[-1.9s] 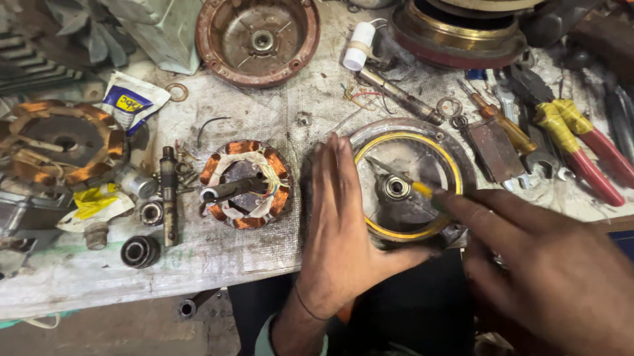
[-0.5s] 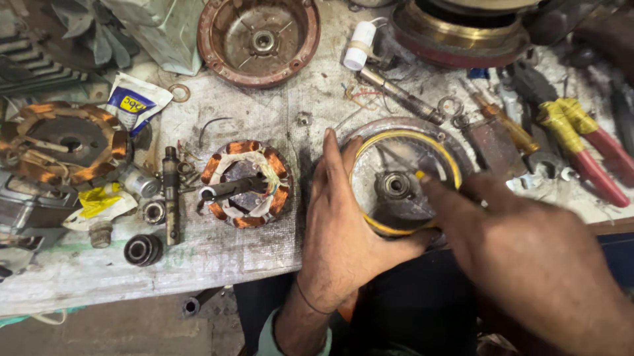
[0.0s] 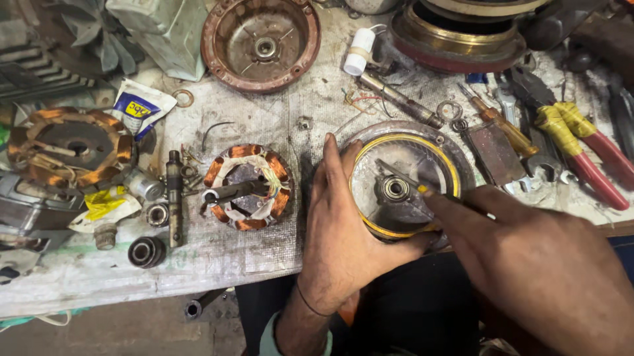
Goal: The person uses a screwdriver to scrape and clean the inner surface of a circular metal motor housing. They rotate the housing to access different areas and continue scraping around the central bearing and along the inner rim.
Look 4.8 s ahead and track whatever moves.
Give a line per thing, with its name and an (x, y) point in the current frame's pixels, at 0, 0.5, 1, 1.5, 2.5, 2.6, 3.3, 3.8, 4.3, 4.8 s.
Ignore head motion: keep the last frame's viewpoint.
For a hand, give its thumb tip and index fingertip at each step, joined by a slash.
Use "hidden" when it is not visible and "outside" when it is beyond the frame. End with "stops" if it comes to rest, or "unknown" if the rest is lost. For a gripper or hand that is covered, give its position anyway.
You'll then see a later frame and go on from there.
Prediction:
green-handled screwdriver with yellow collar: (423, 189) (412, 185) (417, 190) (431, 198) (412, 202) (403, 198) (406, 205) (397, 194) (402, 194) (418, 177)
right hand: (454, 237)/(436, 191) (449, 238)/(434, 197) (449, 238)/(429, 192) (458, 239)/(437, 201) (448, 247)/(427, 206) (445, 246)/(427, 205) (445, 250)/(425, 210) (436, 250)/(411, 205) (435, 237)/(421, 195) (454, 221)/(436, 182)

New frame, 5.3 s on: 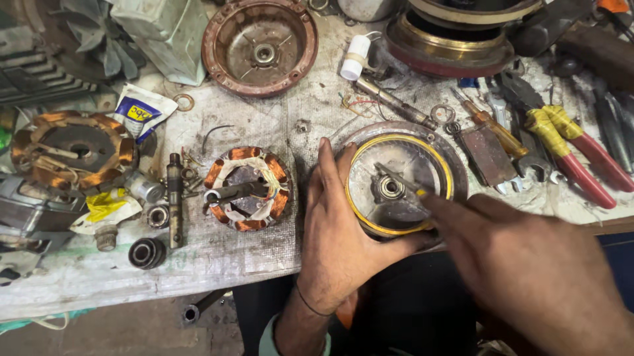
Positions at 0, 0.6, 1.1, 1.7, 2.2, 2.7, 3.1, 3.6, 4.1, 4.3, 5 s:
green-handled screwdriver with yellow collar: (421, 194) (424, 179) (435, 185) (425, 180) (422, 180) (427, 185) (423, 181) (443, 181) (411, 175) (407, 173) (418, 179)
left hand: (428, 242)/(320, 140) (426, 241)/(338, 140) (423, 238)/(334, 139) (432, 243)/(346, 148) (430, 237)/(339, 138) (427, 234)/(341, 137) (426, 232)/(343, 138) (434, 243)/(347, 149) (426, 230)/(338, 133) stops
right hand: (446, 232)/(433, 193) (453, 226)/(449, 196) (454, 226)/(447, 192) (450, 228)/(447, 193) (449, 229)/(444, 196) (441, 220)/(435, 186) (447, 226)/(438, 190) (466, 216)/(463, 193) (436, 217)/(432, 188) (437, 221)/(430, 190) (441, 215)/(441, 192)

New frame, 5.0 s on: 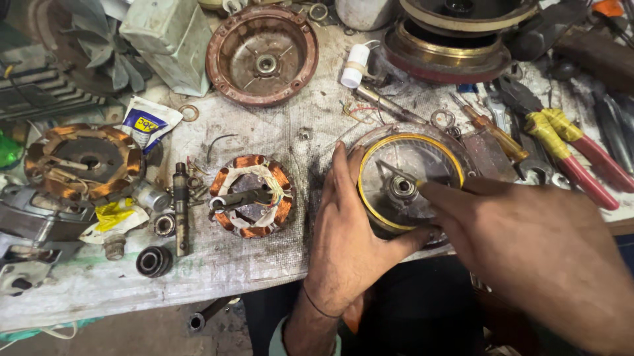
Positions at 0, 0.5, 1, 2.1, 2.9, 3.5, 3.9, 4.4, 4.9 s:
round metal motor housing with yellow ring: (406, 184) (406, 184) (408, 183) (407, 182) (406, 182) (481, 132) (486, 135) (478, 134) (493, 123)
green-handled screwdriver with yellow collar: (420, 184) (414, 182) (422, 178) (429, 175) (466, 231) (602, 138) (610, 148) (583, 165) (600, 171)
left hand: (430, 235)/(338, 139) (428, 236)/(336, 142) (431, 237)/(334, 144) (431, 255)/(386, 209) (424, 252)/(385, 198) (414, 254)/(323, 163) (395, 239)/(320, 156) (385, 236)/(323, 153) (389, 231)/(325, 153)
right hand: (443, 219)/(443, 197) (444, 227)/(430, 192) (457, 224)/(444, 194) (455, 222)/(447, 187) (460, 229)/(451, 180) (546, 134)/(537, 143) (563, 144)/(545, 151) (562, 156)/(537, 155) (570, 155)/(530, 151)

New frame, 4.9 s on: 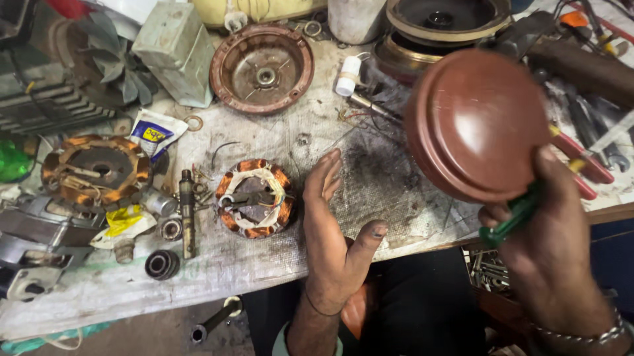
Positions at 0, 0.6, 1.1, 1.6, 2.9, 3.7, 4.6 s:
round metal motor housing with yellow ring: (477, 127) (415, 187) (399, 169) (390, 172) (383, 170) stops
green-handled screwdriver with yellow collar: (575, 166) (475, 262) (439, 246) (575, 185) (454, 260) (443, 258) (449, 251)
left hand: (385, 226)/(322, 158) (446, 312)/(380, 192) (370, 207)/(323, 153) (370, 209)/(326, 157) (355, 216)/(314, 156) (349, 204)/(314, 148) (352, 205)/(312, 152)
right hand: (547, 152)/(512, 151) (435, 243)/(464, 195) (426, 216)/(430, 209) (534, 197)/(542, 190) (437, 271)/(431, 249) (420, 258)/(424, 250) (419, 247)/(425, 246)

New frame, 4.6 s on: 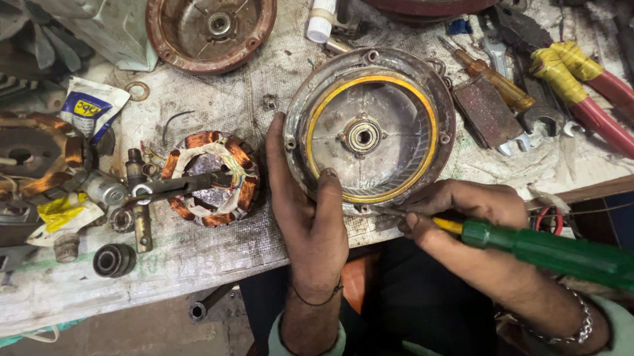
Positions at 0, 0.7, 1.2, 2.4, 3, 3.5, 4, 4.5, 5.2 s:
green-handled screwdriver with yellow collar: (449, 226) (445, 233) (440, 243) (432, 252) (441, 241) (595, 201) (569, 208) (474, 211) (469, 203)
left hand: (331, 180)/(280, 118) (331, 182)/(281, 119) (334, 182)/(283, 116) (335, 179)/(283, 116) (334, 181)/(284, 116) (336, 178)/(285, 116) (335, 177)/(282, 115) (336, 176)/(283, 115) (345, 165)/(284, 116)
right hand: (414, 223)/(422, 222) (410, 227)/(427, 223) (409, 240)/(422, 228) (404, 244)/(419, 232) (401, 232)/(418, 222) (505, 186)/(534, 175) (508, 197)/(517, 179) (445, 204)/(461, 193) (433, 203)/(449, 204)

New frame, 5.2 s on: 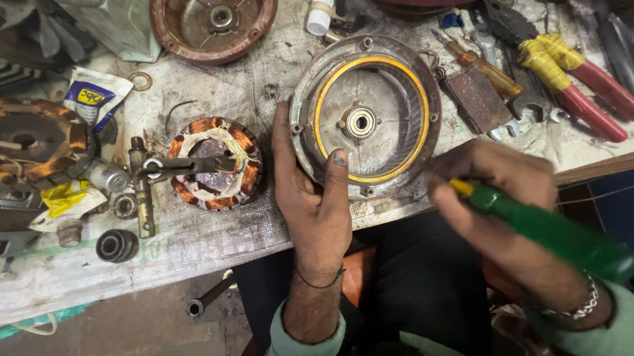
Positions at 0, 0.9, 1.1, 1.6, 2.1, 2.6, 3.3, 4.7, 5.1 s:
round metal motor housing with yellow ring: (366, 119) (370, 118) (371, 118) (372, 119) (369, 115) (377, 115) (372, 105) (374, 111) (376, 110)
green-handled screwdriver with yellow collar: (462, 188) (463, 182) (462, 185) (469, 177) (485, 147) (484, 153) (467, 157) (422, 218) (429, 215)
left hand: (343, 154)/(284, 107) (346, 157)/(293, 112) (347, 156)/(294, 111) (348, 157)/(296, 112) (372, 160)/(300, 98) (366, 163)/(304, 102) (336, 177)/(287, 107) (343, 184)/(299, 120) (345, 181)/(304, 120)
right hand: (428, 189)/(443, 190) (436, 185)/(448, 182) (436, 185)/(452, 187) (434, 172)/(446, 175) (457, 157)/(460, 145) (457, 168)/(457, 164) (440, 147)/(450, 141) (395, 205)/(403, 200) (407, 200)/(411, 194)

